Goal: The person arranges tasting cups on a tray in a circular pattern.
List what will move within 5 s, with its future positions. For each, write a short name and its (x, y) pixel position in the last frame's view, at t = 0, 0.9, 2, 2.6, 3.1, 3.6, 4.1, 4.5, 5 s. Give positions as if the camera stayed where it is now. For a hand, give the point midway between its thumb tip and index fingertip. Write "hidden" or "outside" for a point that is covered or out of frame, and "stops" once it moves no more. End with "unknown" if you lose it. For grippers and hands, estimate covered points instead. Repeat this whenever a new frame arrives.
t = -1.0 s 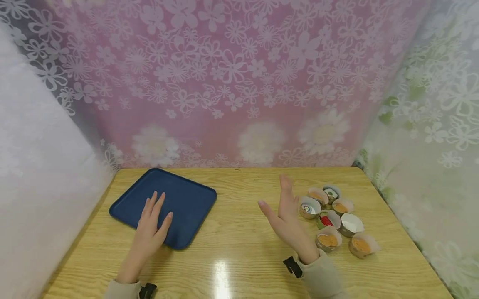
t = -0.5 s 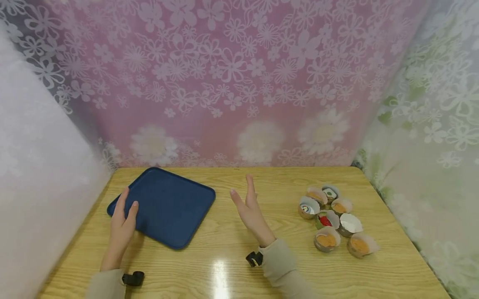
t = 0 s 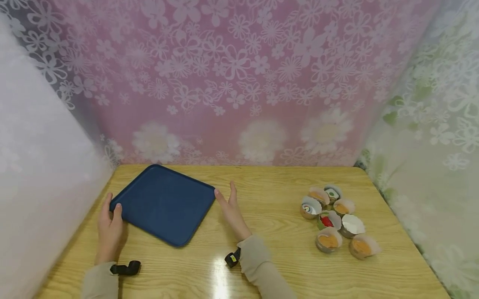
dark blue tray: (164, 203) (164, 203) (182, 207) (196, 212) (207, 215) (221, 220) (229, 224) (235, 226) (237, 226)
left hand: (121, 197) (121, 203) (137, 205) (152, 215) (165, 223) (178, 233) (186, 222) (192, 225) unknown
right hand: (230, 185) (211, 203) (231, 203) (245, 205) (259, 209) (275, 213) (284, 215) (289, 216) (291, 216)

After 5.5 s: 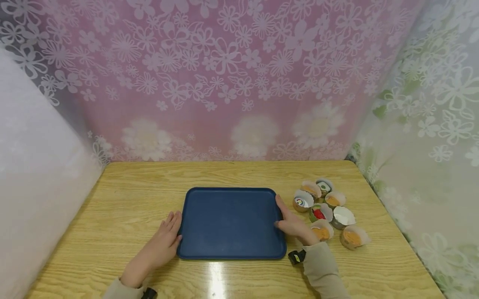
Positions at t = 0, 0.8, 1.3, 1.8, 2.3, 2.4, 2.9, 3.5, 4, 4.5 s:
paper cup with orange contents: (322, 232) (322, 232) (322, 232) (322, 232) (320, 232) (320, 232) (319, 232) (318, 231) (316, 225) (304, 212)
left hand: (187, 223) (185, 201) (191, 209) stops
right hand: (282, 208) (299, 194) (321, 206) (324, 223) (322, 228) (322, 228) (321, 228) (321, 227) (318, 222) (306, 209)

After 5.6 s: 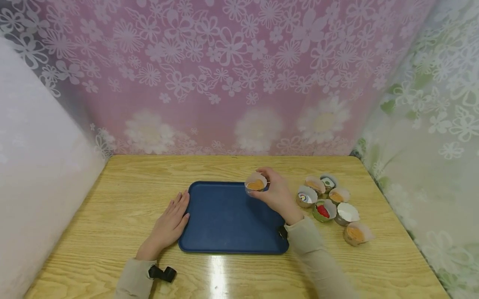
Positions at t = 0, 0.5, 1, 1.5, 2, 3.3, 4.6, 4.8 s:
paper cup with orange contents: (256, 184) (239, 188) (237, 190) (238, 190) (241, 191) stops
right hand: (257, 181) (241, 185) (239, 187) (240, 187) (243, 188) (284, 178) (370, 213) (371, 221)

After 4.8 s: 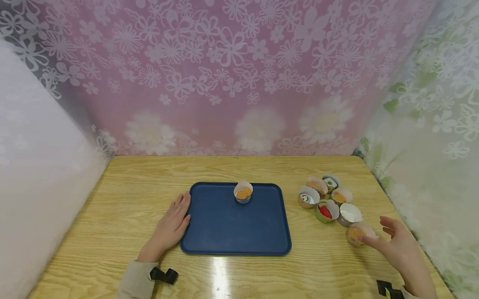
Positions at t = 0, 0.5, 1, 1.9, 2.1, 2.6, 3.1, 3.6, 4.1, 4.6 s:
paper cup with orange contents: (360, 234) (360, 234) (361, 234) (358, 233) (354, 231) (342, 223) (329, 212) (310, 203) (286, 198) (262, 195)
right hand: (374, 222) (367, 229) (362, 229) (359, 227) (353, 226) (340, 218) (328, 209) (309, 199) (287, 194) (263, 193)

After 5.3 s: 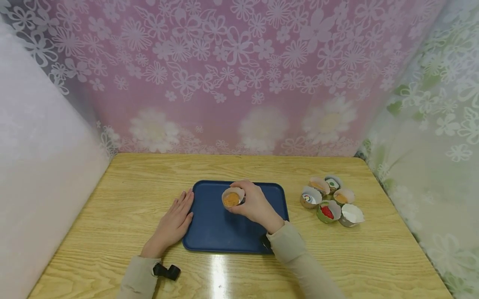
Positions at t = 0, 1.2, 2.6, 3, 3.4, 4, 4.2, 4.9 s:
paper cup with orange contents: (233, 199) (222, 198) (223, 193) (225, 193) stops
right hand: (234, 197) (227, 198) (221, 192) (224, 193) (225, 194) (235, 176) (246, 171) (333, 166)

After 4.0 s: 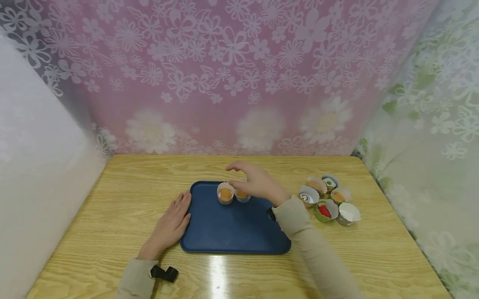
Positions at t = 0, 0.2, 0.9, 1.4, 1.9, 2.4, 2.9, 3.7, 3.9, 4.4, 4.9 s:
paper cup with white contents: (348, 214) (348, 214) (348, 214) (348, 214) (349, 214) (350, 213) (355, 205) (320, 190) (309, 189) (280, 185) (243, 194)
right hand: (232, 176) (243, 172) (330, 166) (355, 197) (352, 210) (353, 212) (356, 204) (321, 188) (310, 185) (282, 182) (245, 192)

